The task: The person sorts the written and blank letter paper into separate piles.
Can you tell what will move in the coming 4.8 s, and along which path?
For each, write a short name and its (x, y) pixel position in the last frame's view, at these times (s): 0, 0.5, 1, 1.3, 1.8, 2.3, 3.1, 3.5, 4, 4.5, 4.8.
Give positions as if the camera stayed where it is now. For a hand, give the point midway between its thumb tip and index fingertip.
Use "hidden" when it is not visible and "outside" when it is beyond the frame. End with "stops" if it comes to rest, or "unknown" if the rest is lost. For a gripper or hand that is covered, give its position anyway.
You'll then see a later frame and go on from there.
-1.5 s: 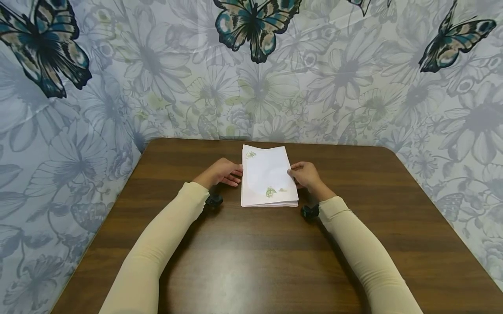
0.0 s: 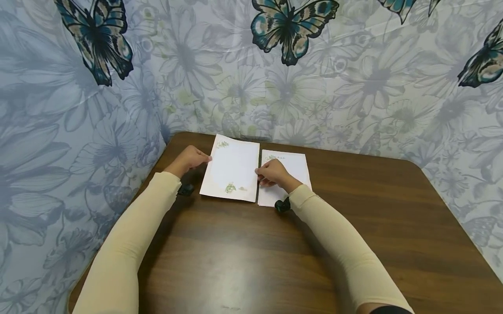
written floral letter paper: (284, 178) (284, 178) (284, 178) (284, 178) (284, 178) (288, 178) (289, 176) (295, 167) (321, 170) (349, 176) (353, 180)
left hand: (208, 160) (205, 166) (206, 165) (235, 161) (264, 167) (264, 167) (264, 167) (269, 164) (298, 165) (327, 172) (331, 174)
right hand: (256, 174) (253, 179) (255, 179) (264, 174) (313, 176) (313, 175) (312, 169) (318, 164) (345, 167) (376, 174) (378, 179)

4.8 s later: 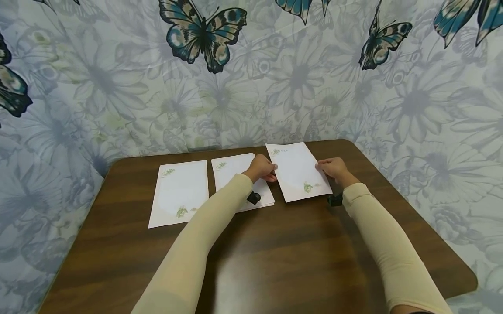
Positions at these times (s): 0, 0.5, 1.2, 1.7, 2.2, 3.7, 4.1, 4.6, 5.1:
blank floral letter paper: (240, 181) (240, 181) (240, 181) (240, 181) (240, 181) (233, 170) (206, 173) (178, 187) (178, 190)
left hand: (276, 169) (277, 171) (258, 165) (210, 169) (212, 174) (204, 171) (178, 173) (151, 180) (151, 186)
right hand: (318, 165) (318, 172) (298, 164) (263, 168) (262, 169) (253, 164) (228, 167) (203, 179) (202, 184)

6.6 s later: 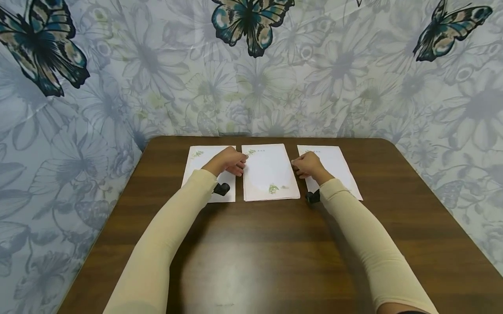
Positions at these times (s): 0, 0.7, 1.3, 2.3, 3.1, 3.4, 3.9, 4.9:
written floral letter paper: (268, 171) (269, 168) (291, 156) (329, 169) (327, 173) stops
left hand: (246, 160) (244, 161) (265, 160) (306, 168) (292, 161) (258, 154) (237, 162) (242, 165)
right hand: (293, 164) (287, 157) (312, 149) (354, 168) (353, 164) (316, 160) (293, 162) (292, 160)

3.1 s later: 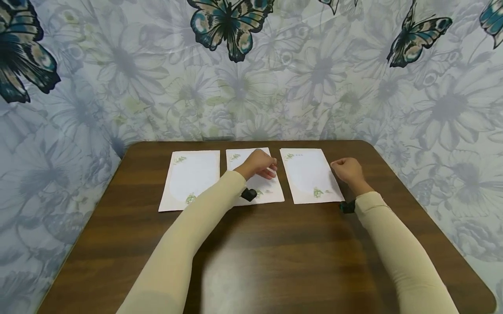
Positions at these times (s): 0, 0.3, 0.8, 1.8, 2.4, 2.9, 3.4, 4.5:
blank floral letter paper: (253, 175) (253, 175) (253, 175) (253, 175) (249, 171) (231, 164) (195, 173) (189, 179)
left hand: (275, 164) (242, 158) (220, 166) (225, 168) (223, 168) (210, 161) (173, 165) (163, 171)
right hand: (333, 165) (298, 162) (276, 165) (275, 162) (271, 161) (256, 157) (222, 167) (216, 172)

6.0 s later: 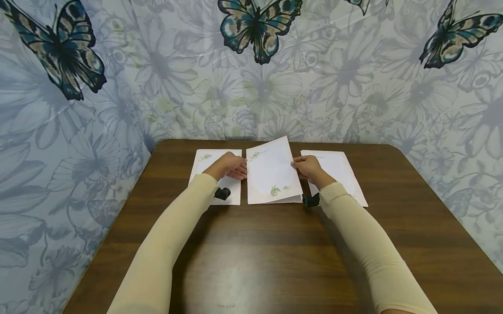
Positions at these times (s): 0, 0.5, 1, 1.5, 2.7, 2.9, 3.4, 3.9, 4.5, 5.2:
written floral letter paper: (272, 172) (294, 161) (331, 166) (336, 175) (331, 179) stops
blank floral letter paper: hidden (272, 176) (272, 176) (272, 176) (272, 176) (272, 176) (269, 173) (264, 162) (222, 159) (215, 176)
left hand: (246, 164) (268, 160) (303, 164) (312, 172) (247, 165) (246, 166) (246, 167) (240, 161) (200, 157) (191, 172)
right hand: (292, 162) (313, 155) (352, 163) (359, 173) (299, 163) (296, 163) (293, 159) (284, 154) (244, 154) (237, 168)

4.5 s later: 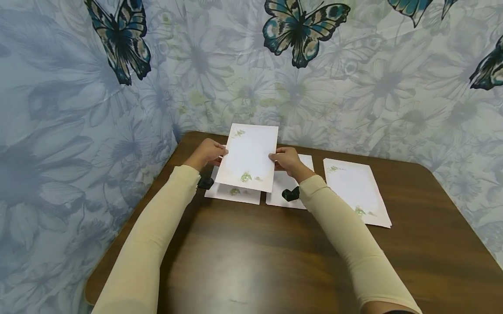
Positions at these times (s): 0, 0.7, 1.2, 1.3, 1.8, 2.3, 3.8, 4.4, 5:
blank floral letter paper: (249, 157) (239, 173) stops
written floral letter paper: (290, 181) (290, 181) (290, 181) (290, 181) (290, 181) (307, 178) (363, 177) (363, 191) (357, 192)
left hand: (226, 152) (216, 166) (214, 159) (222, 158) (269, 168) (272, 169) (326, 176) (338, 190) (322, 177)
right hand: (270, 155) (261, 167) (284, 162) (297, 163) (324, 171) (319, 169) (386, 173) (389, 187) (376, 178)

